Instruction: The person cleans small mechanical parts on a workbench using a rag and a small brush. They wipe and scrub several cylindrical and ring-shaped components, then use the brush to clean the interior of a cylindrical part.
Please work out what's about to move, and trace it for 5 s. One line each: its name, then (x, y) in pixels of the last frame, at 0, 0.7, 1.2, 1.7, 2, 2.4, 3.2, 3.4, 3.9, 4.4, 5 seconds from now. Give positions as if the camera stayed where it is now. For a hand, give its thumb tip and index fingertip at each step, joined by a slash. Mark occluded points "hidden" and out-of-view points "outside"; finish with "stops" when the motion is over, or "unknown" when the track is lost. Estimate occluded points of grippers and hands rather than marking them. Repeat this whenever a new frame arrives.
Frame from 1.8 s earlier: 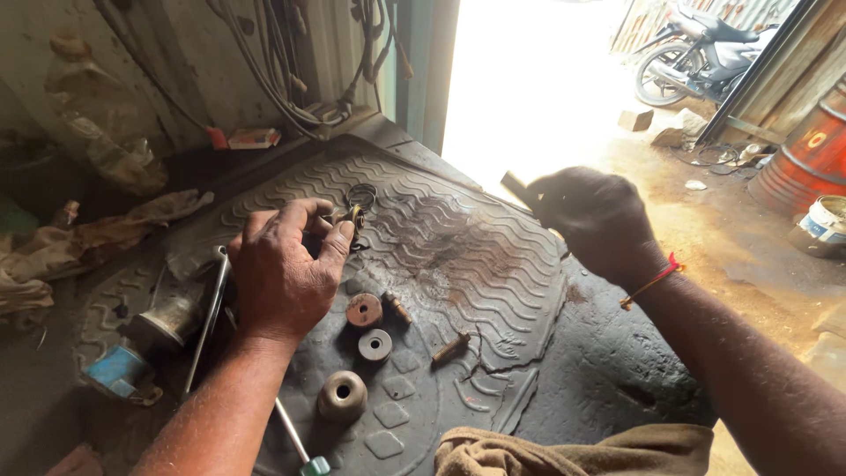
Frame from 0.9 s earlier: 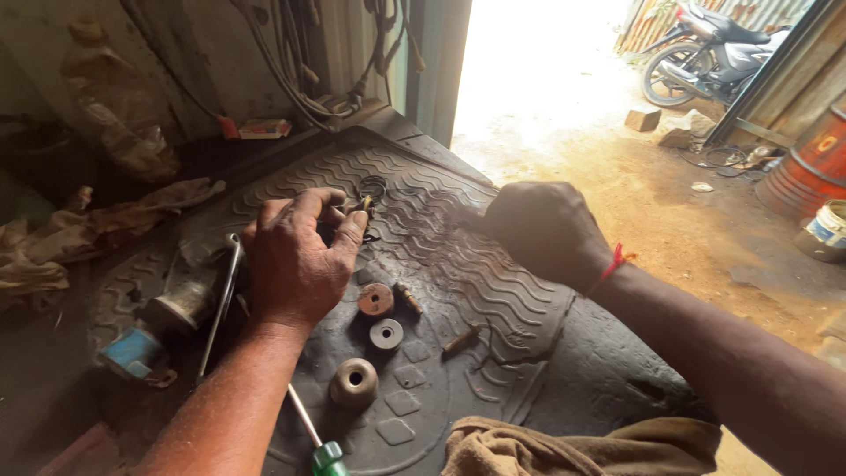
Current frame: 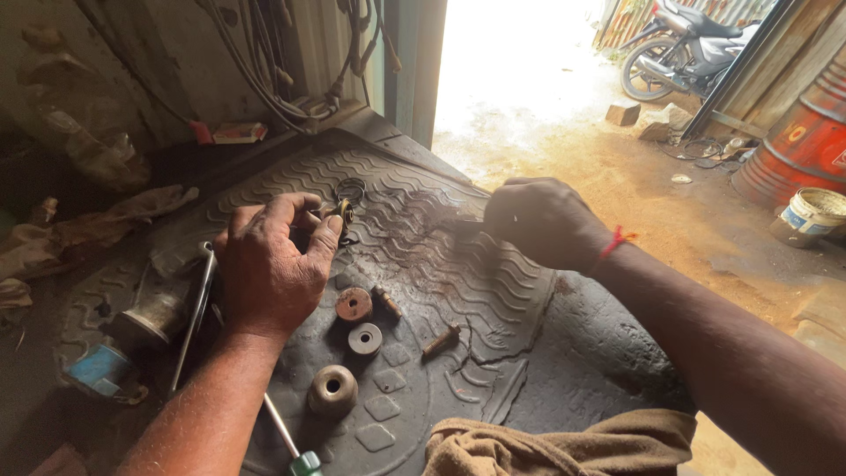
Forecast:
flat metal scraper strip: (465, 227) (458, 223) (402, 262) (400, 253) (408, 227) (412, 214) hidden hidden hidden hidden (531, 151)
right hand: (492, 217)/(490, 222) (477, 263)/(475, 263) (421, 259)/(435, 258) (423, 252)/(430, 249) (433, 226)/(441, 234) (429, 209)/(444, 221) (397, 200)/(420, 205) (374, 212)/(402, 210) (417, 205)/(426, 208) (428, 210)/(468, 220) (523, 154)/(538, 153)

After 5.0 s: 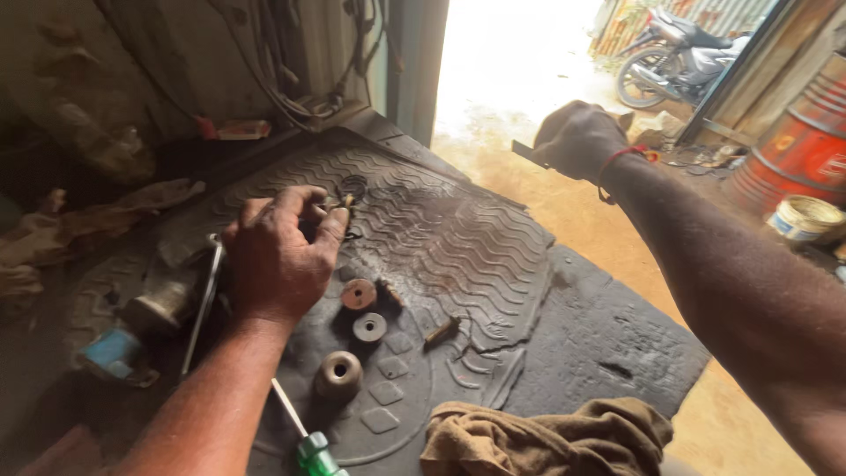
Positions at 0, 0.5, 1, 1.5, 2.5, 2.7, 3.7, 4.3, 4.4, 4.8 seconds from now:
flat metal scraper strip: (529, 153) (430, 210) (425, 194) (454, 188) (517, 175) (520, 176) (536, 179) (343, 234) stops
left hand: (344, 213)/(320, 201) (343, 212)/(323, 198) (349, 211)/(330, 201) (372, 216)/(346, 207) (373, 222)/(350, 203) (373, 223)/(349, 209) (358, 219)/(342, 203) (325, 193)/(304, 156) (319, 186)/(290, 146) (242, 127)/(224, 106)
right hand: (521, 156)/(535, 155) (440, 205)/(462, 205) (429, 198)/(467, 202) (461, 157)/(471, 155) (517, 169)/(542, 186) (487, 210)/(494, 209) (549, 184)/(555, 187) (345, 216)/(355, 216) (353, 217)/(363, 211) (402, 172)/(419, 174)

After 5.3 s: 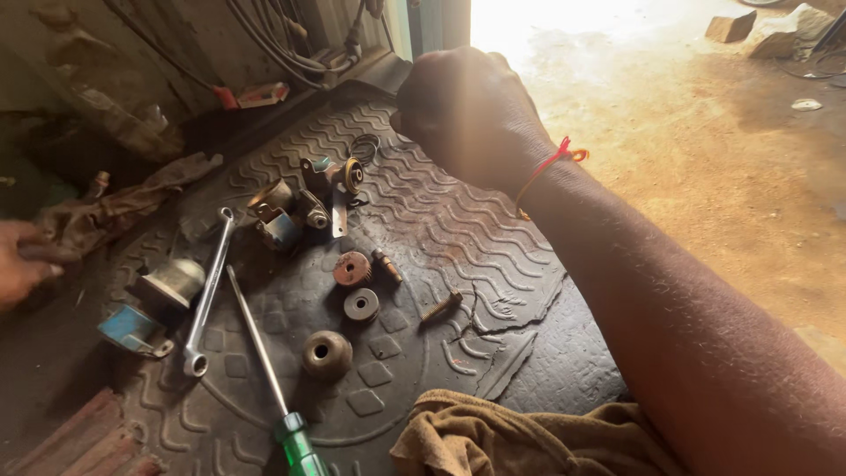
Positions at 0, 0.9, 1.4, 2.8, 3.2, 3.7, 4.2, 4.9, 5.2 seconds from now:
small dark greasy rag: hidden (391, 114) (493, 180) (397, 182) (393, 221) (448, 241) (445, 263) (390, 245) (437, 195)
stained beige rag: (99, 216) outside outside (121, 283) stops
yellow plastic cap: hidden hidden (413, 259) (264, 246) hidden hidden hidden hidden hidden
stepped brass pin: (387, 266) (387, 266) (387, 266) hidden (396, 273) (381, 288) (372, 294) stops
left hand: (103, 102)/(97, 92) outside (79, 92)/(76, 79) (405, 276)/(392, 240) (379, 285)/(379, 263) (374, 298)/(369, 281) (363, 308)/(358, 292) (361, 301)/(360, 282) (365, 303)/(363, 285)
right hand: (390, 116)/(412, 113) (398, 42)/(367, 71) (467, 47)/(454, 17) (381, 180)/(391, 176) (387, 234)/(364, 216) (452, 243)/(435, 247) (463, 260)/(441, 265) (406, 239)/(379, 231) (434, 194)/(406, 187)

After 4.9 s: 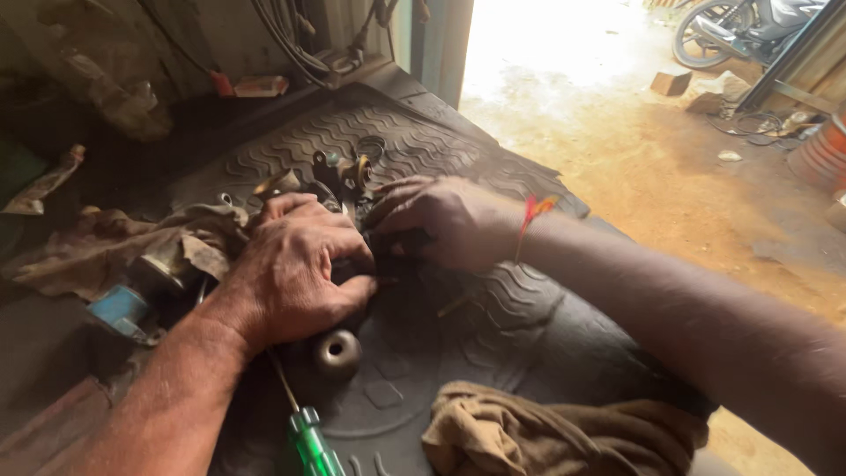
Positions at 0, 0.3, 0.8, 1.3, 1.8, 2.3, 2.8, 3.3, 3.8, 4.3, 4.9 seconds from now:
small dark greasy rag: (394, 241) (440, 197) (403, 187) (443, 183) (481, 189) (411, 219) (481, 200) (589, 170) (594, 234) (533, 245) (525, 243)
stepped brass pin: (383, 280) (382, 285) (389, 283) (382, 281) (376, 286) (381, 281) (385, 273) (379, 277) (376, 275) (441, 280) (436, 306)
left hand: (366, 292)/(365, 274) (370, 294)/(368, 277) (376, 295)/(367, 285) (375, 294)/(365, 281) (372, 293)/(361, 280) (374, 290)/(363, 276) (374, 285)/(365, 272) (368, 288)/(360, 276) (362, 285)/(350, 273) (420, 281)/(405, 282) (437, 315)/(419, 299)
right hand: (410, 236)/(384, 226) (438, 196)/(410, 186) (407, 172)/(397, 164) (440, 196)/(428, 189) (491, 183)/(487, 181) (432, 209)/(404, 212) (511, 195)/(486, 207) (601, 173)/(567, 187) (619, 218)/(598, 226) (554, 239)/(539, 228) (547, 241)/(533, 231)

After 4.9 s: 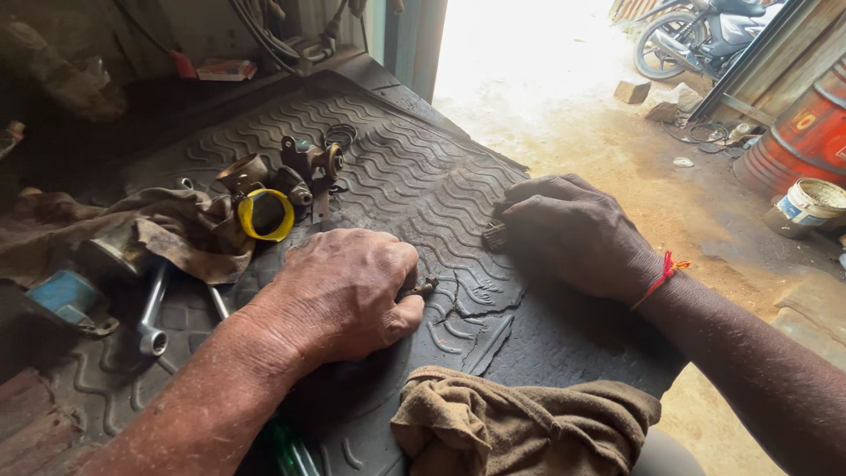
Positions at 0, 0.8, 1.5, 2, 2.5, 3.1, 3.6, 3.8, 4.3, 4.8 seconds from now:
small dark greasy rag: (502, 231) (492, 170) (351, 269) (412, 180) (381, 181) (410, 154) (411, 159) (440, 170) (524, 108) (402, 132)
stepped brass pin: (412, 290) (351, 193) (321, 176) (329, 177) (337, 172) (338, 179) (339, 178) (337, 182) (346, 183) (344, 181)
left hand: (413, 300)/(396, 285) (362, 210)/(343, 215) (332, 185)/(325, 195) (340, 191)/(333, 204) (346, 191)/(337, 201) (350, 193)/(337, 205) (344, 194)/(332, 207) (344, 197)/(331, 208) (353, 199)/(336, 207) (351, 199)/(336, 211)
right hand: (523, 230)/(510, 219) (463, 176)/(440, 178) (428, 261)/(371, 274) (430, 169)/(410, 163) (409, 173)/(363, 174) (407, 139)/(397, 130) (412, 152)/(406, 142) (443, 159)/(430, 155) (510, 125)/(524, 102) (397, 156)/(402, 149)

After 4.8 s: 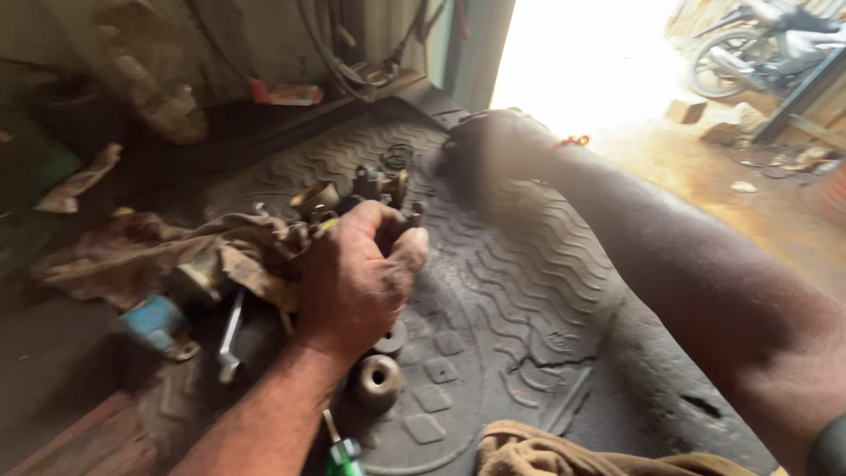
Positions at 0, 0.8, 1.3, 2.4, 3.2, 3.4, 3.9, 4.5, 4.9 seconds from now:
small dark greasy rag: (460, 161) (541, 121) (474, 184) (601, 214) (671, 259) (588, 238) (483, 129) (266, 181) (266, 181)
stepped brass pin: (415, 217) (415, 221) (412, 220) (414, 218) (413, 219) (414, 220) (437, 246) (433, 270) (453, 247)
large brown cloth: (601, 455) (601, 455) (601, 455) (601, 455) (601, 455) (601, 455) (601, 455) (601, 455) outside
left hand: (423, 236)/(404, 245) (422, 240)/(401, 242) (420, 239)/(400, 244) (421, 236)/(403, 241) (420, 236)/(399, 241) (421, 241)/(402, 243) (437, 262)/(413, 260) (442, 296)/(425, 256) (453, 261)/(442, 243)
right hand: (454, 185)/(458, 178) (524, 132)/(526, 111) (516, 203)/(507, 206) (588, 232)/(578, 225) (673, 254)/(640, 253) (600, 247)/(568, 229) (491, 122)/(471, 116) (612, 395)/(578, 333) (639, 418)/(624, 395)

